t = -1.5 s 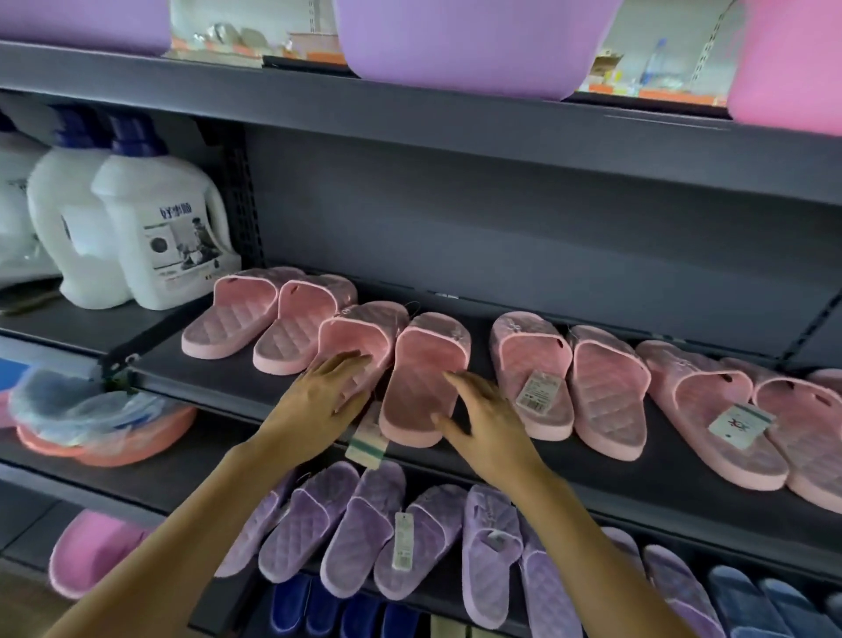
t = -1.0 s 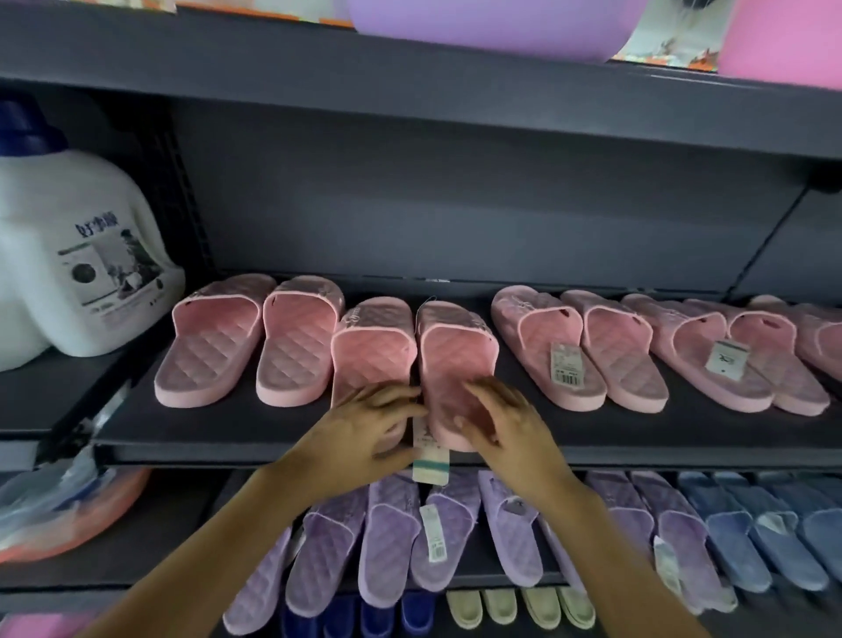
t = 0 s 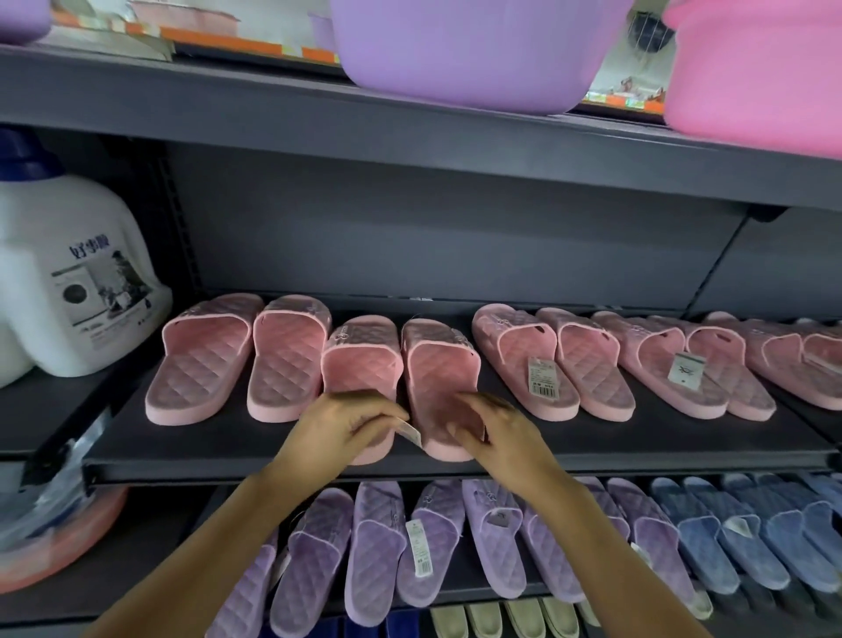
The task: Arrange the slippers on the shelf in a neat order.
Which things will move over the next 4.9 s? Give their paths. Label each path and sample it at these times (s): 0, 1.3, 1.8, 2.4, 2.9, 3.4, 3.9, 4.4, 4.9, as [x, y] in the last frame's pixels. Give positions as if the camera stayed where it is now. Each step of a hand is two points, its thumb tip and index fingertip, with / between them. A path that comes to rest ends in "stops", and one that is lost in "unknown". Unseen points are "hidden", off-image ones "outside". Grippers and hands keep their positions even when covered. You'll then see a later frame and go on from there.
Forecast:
pink quilted slipper: [360, 381] [362, 383] [377, 367] [380, 357] stops
pink quilted slipper: [442, 385] [441, 384] [447, 369] [447, 358] stops
left hand: [404, 418]/[411, 415] [387, 406]/[387, 369] [401, 383]/[402, 353] [407, 369]/[398, 362] [408, 366]/[397, 355] [298, 394]/[291, 378] [204, 385]/[213, 370] [214, 374]/[238, 349] [197, 373]/[243, 331]
right hand: [450, 423]/[449, 392] [428, 415]/[434, 385] [433, 393]/[434, 381] [437, 375]/[436, 366] [432, 384]/[444, 359] [403, 407]/[408, 363] [286, 400]/[292, 348] [247, 382]/[277, 347] [261, 381]/[290, 370]

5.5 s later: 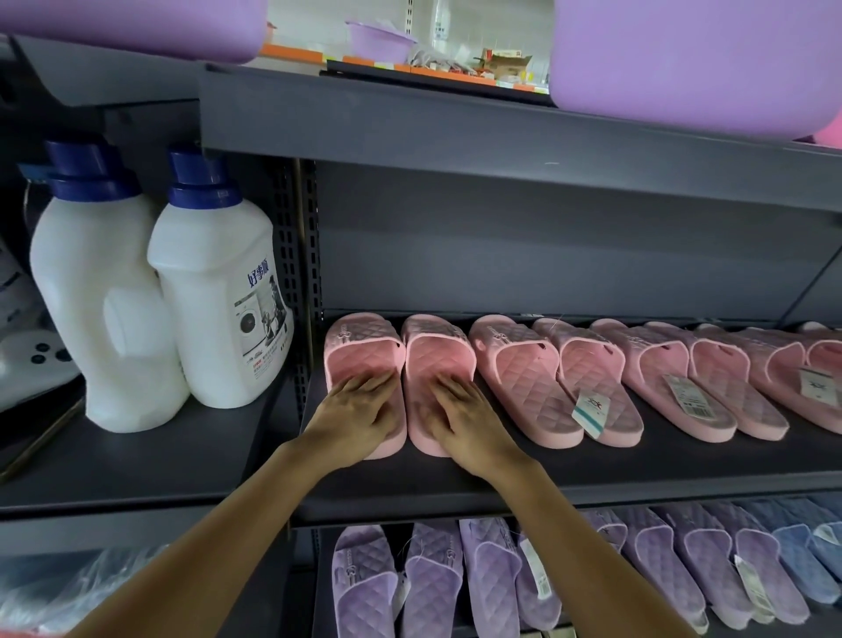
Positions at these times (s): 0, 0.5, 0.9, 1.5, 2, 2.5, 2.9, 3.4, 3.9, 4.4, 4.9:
purple quilted slipper: [364, 589] [364, 589] [364, 589] [364, 589] [364, 589] [364, 589] [365, 593] [358, 591] [358, 594] [363, 572] [364, 529]
purple quilted slipper: [432, 585] [432, 585] [432, 585] [432, 585] [432, 585] [432, 585] [432, 578] [430, 584] [430, 581] [420, 563] [415, 522]
left hand: [391, 408]/[398, 363] [397, 399]/[394, 370] [414, 455]/[400, 421] [462, 624]/[428, 565] outside/[383, 620] [374, 633]/[373, 591] outside/[374, 608] outside/[365, 606] [386, 637]/[365, 599] [383, 601]/[373, 572] [385, 551]/[374, 531]
right hand: [426, 409]/[426, 372] [422, 403]/[431, 377] [464, 468]/[462, 428] [563, 596]/[530, 527] outside/[487, 590] [423, 613]/[424, 579] [404, 579]/[416, 578] [424, 575]/[423, 575] [418, 627]/[432, 590] [411, 609]/[419, 570] [407, 550]/[413, 512]

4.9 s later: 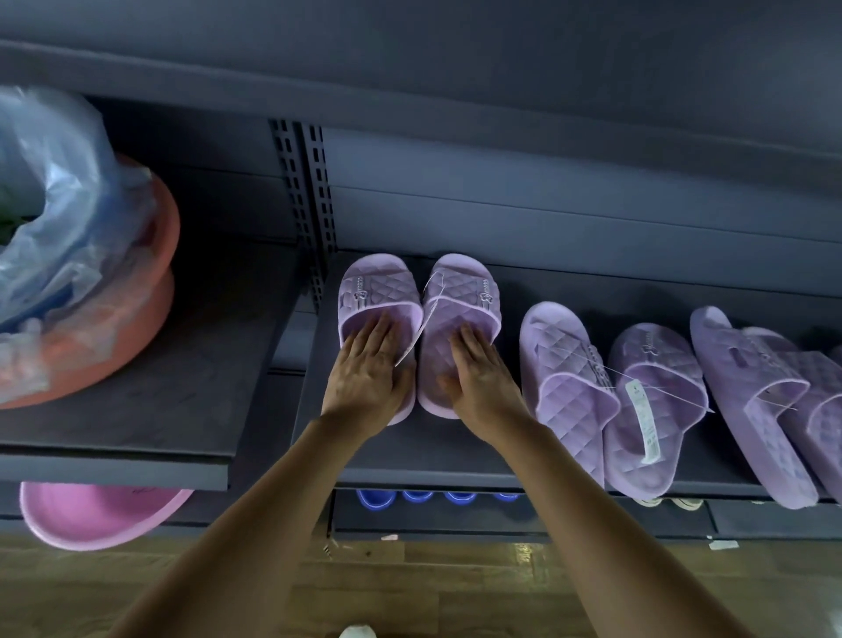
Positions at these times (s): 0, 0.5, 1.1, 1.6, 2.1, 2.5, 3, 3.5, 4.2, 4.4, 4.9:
purple quilted slipper: [566, 388] [566, 388] [566, 388] [566, 388] [566, 388] [570, 403] [554, 396] [556, 368] [719, 370] [715, 391] [696, 402]
purple quilted slipper: [653, 408] [653, 408] [653, 408] [653, 408] [653, 408] [653, 408] [659, 404] [611, 385] [731, 384] stops
left hand: [407, 363]/[393, 337] [410, 348]/[396, 330] [421, 385]/[413, 319] [570, 422]/[541, 360] [639, 461]/[607, 400] [576, 429]/[526, 372] [546, 392]/[534, 376] [543, 364]/[546, 343] [751, 388]/[738, 353] [767, 399]/[742, 366] [704, 401]/[672, 385]
right hand: [441, 367]/[455, 318] [440, 359]/[456, 310] [502, 399]/[508, 358] [651, 431]/[639, 393] [714, 466]/[702, 417] [695, 475]/[689, 426] [659, 492]/[644, 430] [618, 467]/[595, 411] [768, 370]/[716, 358] [752, 369]/[708, 366] [765, 381]/[710, 381]

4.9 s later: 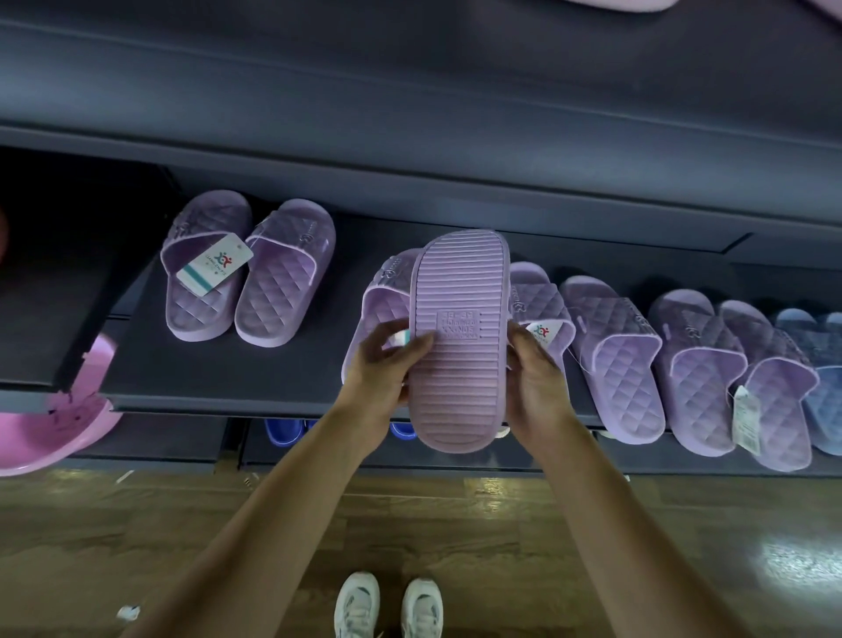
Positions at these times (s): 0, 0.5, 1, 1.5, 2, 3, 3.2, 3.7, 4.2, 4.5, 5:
purple quilted slipper: [459, 339] [506, 323] [516, 362] [507, 369] [449, 346] [479, 363] [480, 366] [445, 357] [435, 351] [434, 350] [438, 330]
purple quilted slipper: [384, 313] [384, 313] [402, 314] [397, 318] [348, 317] [348, 322] [348, 322] [350, 321] [349, 321] [350, 320] [359, 305]
left hand: [430, 335]/[426, 323] [511, 375]/[483, 286] [400, 354]/[402, 317] [419, 359]/[400, 339] [389, 357]/[357, 310] [398, 441]/[404, 373] [380, 407]/[404, 388] [308, 378]/[345, 347] [356, 363]/[355, 338] [358, 361]/[359, 338] [381, 344]/[380, 310]
right hand: [498, 319]/[477, 321] [500, 318]/[485, 312] [522, 347]/[537, 327] [523, 357]/[525, 334] [460, 325]/[464, 325] [498, 328]/[492, 338] [498, 332]/[494, 343] [458, 339]/[475, 322] [450, 338]/[478, 311] [414, 394]/[434, 342] [414, 364]/[437, 337]

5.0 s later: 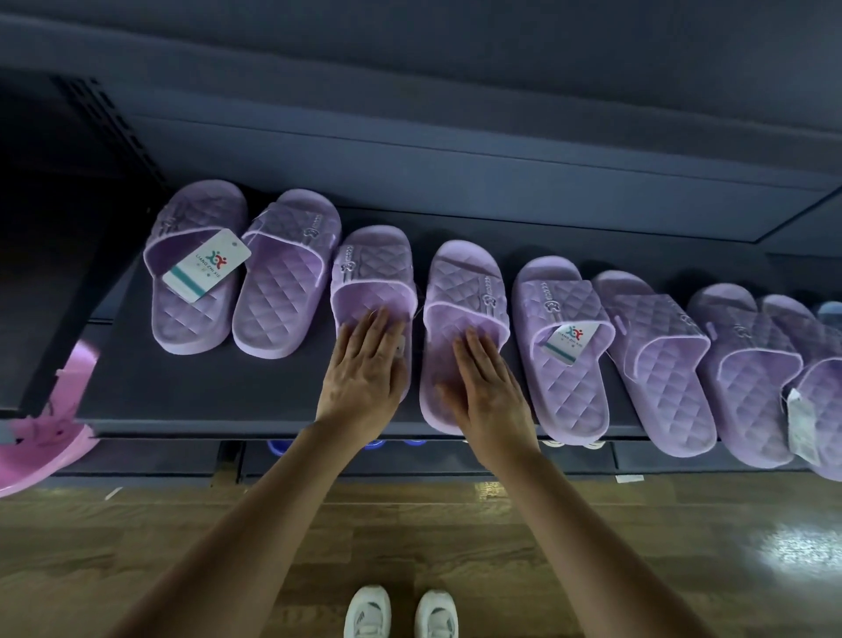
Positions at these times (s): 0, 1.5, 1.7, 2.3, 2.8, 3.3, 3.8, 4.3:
purple quilted slipper: [463, 334] [467, 287] stops
purple quilted slipper: [372, 308] [385, 278] stops
purple quilted slipper: [562, 349] [562, 349] [562, 349] [562, 349] [562, 349] [568, 346] [576, 350] [586, 352]
left hand: [401, 352]/[396, 313] [425, 332]/[411, 297] [430, 333]/[414, 281] [455, 358]/[457, 306] [577, 405]/[582, 362] [581, 349]/[572, 308] [567, 366]/[575, 361] [589, 415]/[562, 395]
right hand: [439, 374]/[460, 342] [446, 320]/[460, 295] [445, 324]/[462, 287] [510, 357]/[506, 328] [656, 404]/[647, 371] [647, 412]/[644, 373] [639, 413]/[632, 370] [644, 413]/[634, 377]

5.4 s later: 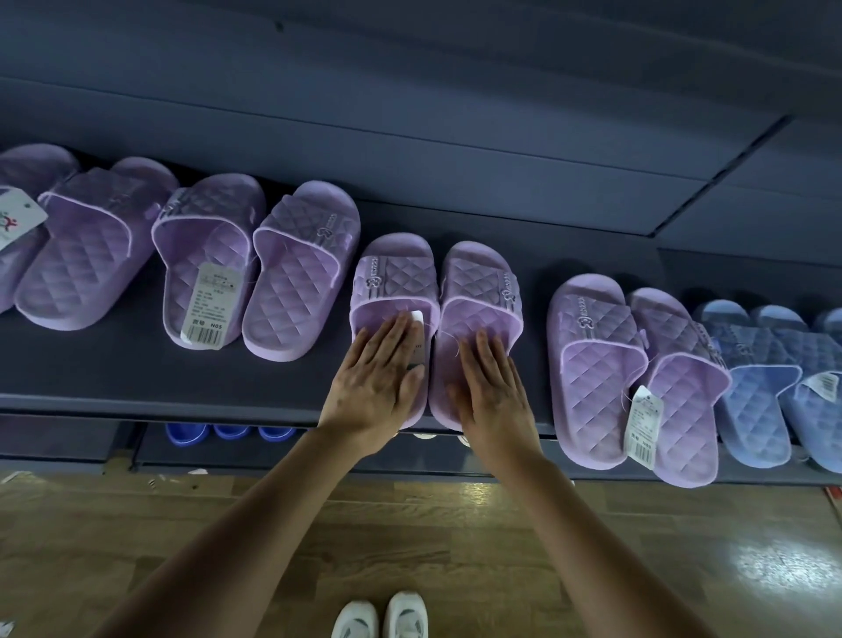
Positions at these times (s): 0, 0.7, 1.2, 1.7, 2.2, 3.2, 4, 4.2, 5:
purple quilted slipper: [393, 326] [402, 275] [401, 274] [399, 272] [402, 273] [407, 277] stops
purple quilted slipper: [475, 332] [477, 281] [479, 283] stops
purple quilted slipper: [595, 370] [595, 370] [595, 370] [595, 370] [595, 370] [595, 370] [595, 370] [596, 358] [588, 349]
left hand: [418, 354]/[409, 323] [424, 312]/[418, 279] [429, 315]/[416, 283] [422, 343]/[416, 288] [441, 347]/[426, 292] [628, 441]/[578, 376] [682, 479]/[645, 419] [650, 482]/[649, 406] [645, 410]/[602, 371]
right hand: [453, 369]/[465, 345] [462, 317]/[469, 283] [475, 348]/[489, 301] [461, 372]/[473, 321] [462, 370]/[477, 324] [810, 505]/[769, 437] [764, 485]/[744, 435] [728, 475]/[728, 424] [668, 462]/[666, 395]

